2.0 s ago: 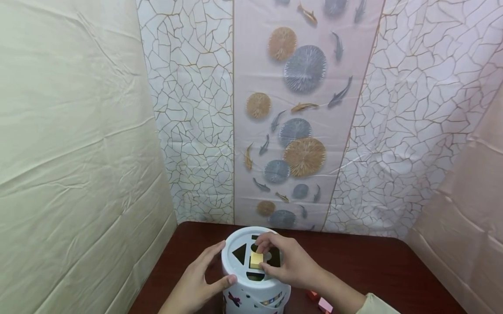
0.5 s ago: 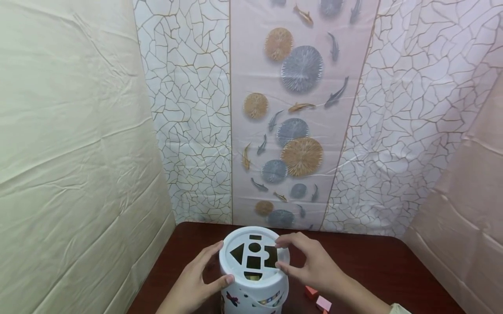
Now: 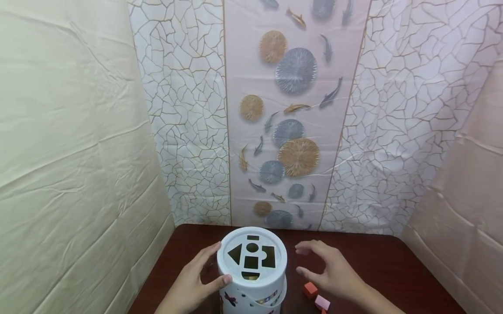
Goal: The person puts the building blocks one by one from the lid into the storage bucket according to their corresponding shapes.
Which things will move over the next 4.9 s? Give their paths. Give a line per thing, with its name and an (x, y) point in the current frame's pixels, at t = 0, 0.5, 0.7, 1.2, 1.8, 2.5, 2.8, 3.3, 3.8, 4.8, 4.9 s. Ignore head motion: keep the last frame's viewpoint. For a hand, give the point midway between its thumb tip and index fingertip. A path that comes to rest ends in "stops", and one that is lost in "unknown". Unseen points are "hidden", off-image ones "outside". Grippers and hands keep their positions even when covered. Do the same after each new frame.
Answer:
pink half-round block: (322, 303) (322, 303) (322, 303) (322, 302) (324, 302) (322, 276) (319, 268) (313, 260) (309, 261) (279, 261) (275, 261)
right hand: (301, 257) (324, 274) (326, 284) (323, 300) (325, 300) (327, 275) (325, 265) (317, 261) (310, 258) (285, 259) (281, 258)

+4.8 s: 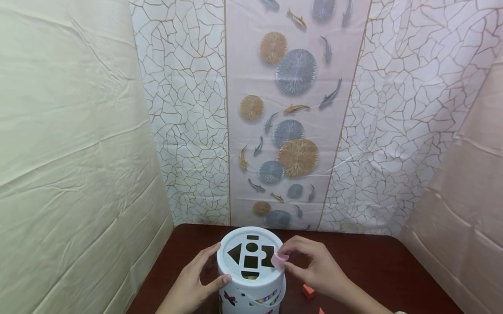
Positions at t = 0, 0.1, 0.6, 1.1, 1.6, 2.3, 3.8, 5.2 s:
pink half-round block: (279, 260) (275, 259) (255, 265) (249, 273) hidden hidden hidden hidden
orange triangular block: (321, 311) (321, 311) (321, 311) (321, 311) (321, 311) (321, 311) hidden (300, 257)
right hand: (285, 258) (280, 258) (262, 263) (255, 268) (263, 265) (305, 268) unknown

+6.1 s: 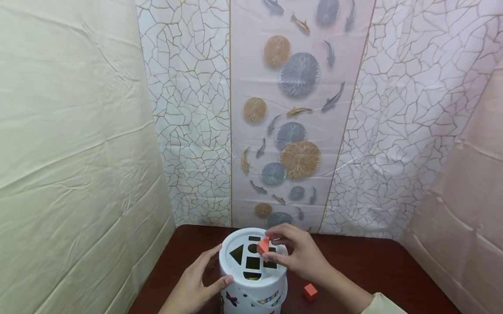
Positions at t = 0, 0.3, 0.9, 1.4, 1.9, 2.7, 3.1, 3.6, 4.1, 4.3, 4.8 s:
orange triangular block: (263, 246) (253, 246) (239, 247) (236, 250) hidden hidden hidden hidden hidden hidden hidden
red-orange cube block: (310, 291) (310, 291) (310, 291) (310, 291) (310, 291) (310, 291) (310, 291) (311, 290) (311, 290) (313, 285) (310, 260)
right hand: (270, 244) (259, 245) (245, 243) (242, 248) (246, 247) (298, 238) (315, 255) (314, 280) (312, 288) (314, 281) (314, 254)

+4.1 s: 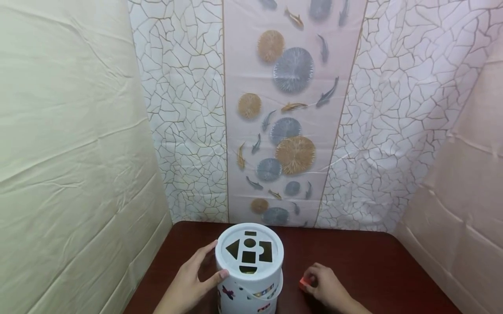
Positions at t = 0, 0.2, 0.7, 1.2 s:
red-orange cube block: (305, 283) (306, 277) (303, 254) (270, 248)
right hand: (307, 281) (309, 274) (308, 248) (281, 240)

